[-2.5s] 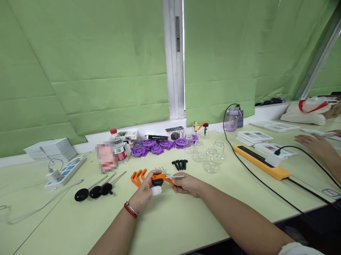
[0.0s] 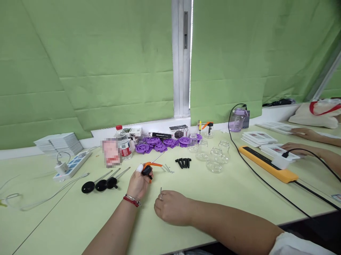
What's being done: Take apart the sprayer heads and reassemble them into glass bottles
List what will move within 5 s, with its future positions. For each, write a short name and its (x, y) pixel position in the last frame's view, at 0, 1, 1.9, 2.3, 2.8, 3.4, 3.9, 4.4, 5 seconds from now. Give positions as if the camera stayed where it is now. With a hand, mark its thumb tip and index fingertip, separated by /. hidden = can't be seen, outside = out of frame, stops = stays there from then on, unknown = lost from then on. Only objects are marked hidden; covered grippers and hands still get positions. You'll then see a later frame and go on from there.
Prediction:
black sprayer head with tube: (147, 171) (167, 181) (163, 179) (166, 190) (159, 176) (153, 174) (151, 172) stops
orange trigger lever: (153, 164) (166, 175) (161, 176) (162, 173) (163, 170) (155, 165) (152, 162) stops
black plastic nozzle piece: (179, 163) (179, 163) (179, 163) (179, 163) (179, 163) (178, 162) (173, 164) (167, 171) (167, 173)
small metal pin: (161, 191) (165, 165) hidden hidden hidden hidden hidden hidden hidden
left hand: (144, 164)/(149, 164) (163, 171)/(170, 171) (159, 170)/(165, 172) (169, 182)/(169, 185) (165, 176)/(165, 174) (158, 169)/(156, 170) (154, 167)/(154, 166) stops
right hand: (162, 208)/(161, 210) (167, 166)/(166, 166) (165, 182)/(158, 174) (165, 188)/(157, 182) (175, 166)/(177, 159) (179, 164)/(179, 163) (176, 166)/(176, 166) (171, 173)/(171, 172) (171, 174)/(171, 174)

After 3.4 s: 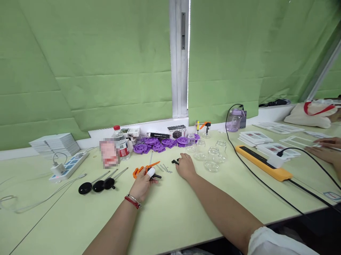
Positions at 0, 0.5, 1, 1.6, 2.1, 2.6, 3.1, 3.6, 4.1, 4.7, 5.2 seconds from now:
black sprayer head with tube: (151, 174) (148, 172) (148, 172) (149, 172) (150, 171) (149, 173) (149, 168) (151, 164) (155, 165) (154, 167) (156, 168)
black plastic nozzle piece: (175, 162) (170, 164) (165, 171) (165, 173) (165, 175) (164, 177) (159, 180) (160, 177) (162, 184) stops
left hand: (155, 169)/(154, 170) (152, 167)/(152, 166) (151, 167)/(152, 166) (152, 168)/(152, 166) (158, 177)/(154, 168) (158, 176)/(153, 168) (155, 172)/(149, 163) (165, 187)/(151, 157) (167, 190)/(156, 159) (167, 190)/(158, 161) (166, 189)/(158, 161)
right hand: (177, 164)/(177, 163) (174, 166)/(174, 166) (169, 173)/(169, 172) (168, 175)/(168, 174) (169, 178)/(164, 178) (167, 180)/(163, 179) (160, 185)/(154, 176) (159, 181)/(158, 174) stops

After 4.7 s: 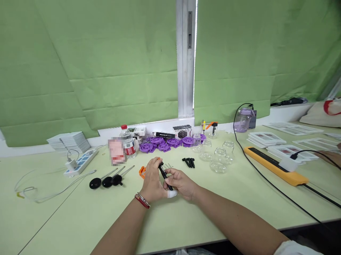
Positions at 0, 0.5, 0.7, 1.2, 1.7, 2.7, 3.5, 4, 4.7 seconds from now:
black sprayer head with tube: (160, 166) (161, 166) (161, 167) (157, 168) (162, 181) (166, 185) stops
orange trigger lever: hidden hidden hidden (150, 187) (154, 190) stops
small metal pin: hidden hidden hidden (175, 170) (175, 171) (169, 173) (167, 176) stops
left hand: (173, 188)/(164, 160) (172, 187)/(164, 159) (171, 187)/(165, 160) (161, 177)/(155, 155) (160, 169)/(165, 169) (166, 171)/(173, 172) stops
right hand: (166, 181)/(164, 174) (166, 179)/(164, 174) (165, 180)/(163, 176) (178, 165)/(177, 166) (178, 172)/(175, 173) (169, 174)/(167, 174) (166, 181)/(166, 178) stops

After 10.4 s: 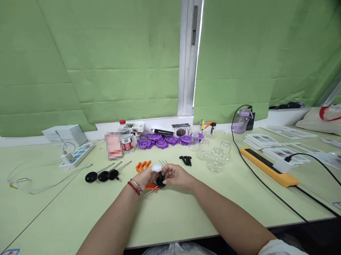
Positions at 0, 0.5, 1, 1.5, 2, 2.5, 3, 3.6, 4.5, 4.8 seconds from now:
black sprayer head with tube: (161, 181) (162, 182) (162, 182) (161, 182) (162, 183) (157, 161) (154, 163) (150, 163) (124, 173) (129, 170)
orange trigger lever: (151, 186) (152, 186) (152, 187) (151, 187) (152, 187) (160, 170) (163, 166) (158, 160) (132, 166) (136, 164)
black plastic nozzle piece: (160, 174) (161, 175) (161, 174) (161, 174) (161, 173) (148, 159) (149, 170) (157, 179) (134, 179) (139, 172)
left hand: (162, 168)/(169, 173) (163, 168)/(169, 174) (163, 168)/(169, 174) (163, 167)/(169, 174) (162, 163)/(170, 172) (141, 156)/(155, 154) (150, 160)/(153, 157) (156, 163)/(152, 157) (128, 169)/(125, 166) (120, 165)/(116, 164)
right hand: (164, 185)/(164, 174) (164, 184)/(164, 174) (163, 174)/(164, 174) (162, 178)/(162, 175) (162, 177)/(162, 175) (166, 166)/(169, 169) (172, 165)/(172, 170) (160, 174)/(163, 181) (157, 192)/(157, 191) (158, 192)/(157, 190)

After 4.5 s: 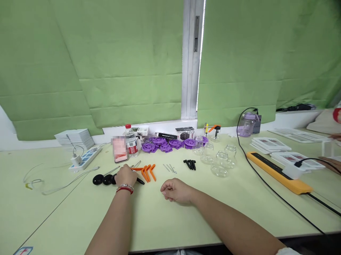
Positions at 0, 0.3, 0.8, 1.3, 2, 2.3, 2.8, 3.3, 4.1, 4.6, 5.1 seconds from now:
black plastic nozzle piece: (140, 181) (145, 175) (145, 175) (145, 175) (145, 175) (145, 175) (145, 175) (145, 175) hidden hidden hidden
black sprayer head with tube: (116, 179) (116, 178) (116, 177) (117, 176) (160, 169) (162, 169) (167, 170) (170, 174) (164, 169) (155, 165) (156, 166)
orange trigger lever: (152, 171) (152, 171) (152, 171) (152, 168) (185, 162) (184, 165) (181, 169) (179, 172) (171, 166) (162, 162) (162, 162)
left hand: (133, 171)/(130, 169) (126, 168)/(122, 166) (124, 178)/(122, 176) (126, 169)/(123, 165) (164, 173)/(162, 166) (166, 173)/(164, 166) (172, 174)/(169, 167) (175, 180)/(173, 168) (158, 163)/(164, 162) (150, 160)/(154, 160) (151, 161)/(155, 162)
right hand: (162, 195)/(162, 194) (162, 195)/(162, 193) (154, 177)/(156, 176) (157, 173)/(157, 177) (188, 172)/(189, 176) (186, 175)/(186, 179) (185, 178)/(185, 183) (184, 180)/(183, 186) (179, 178)/(178, 181) (169, 177)/(165, 172) (168, 185)/(166, 185)

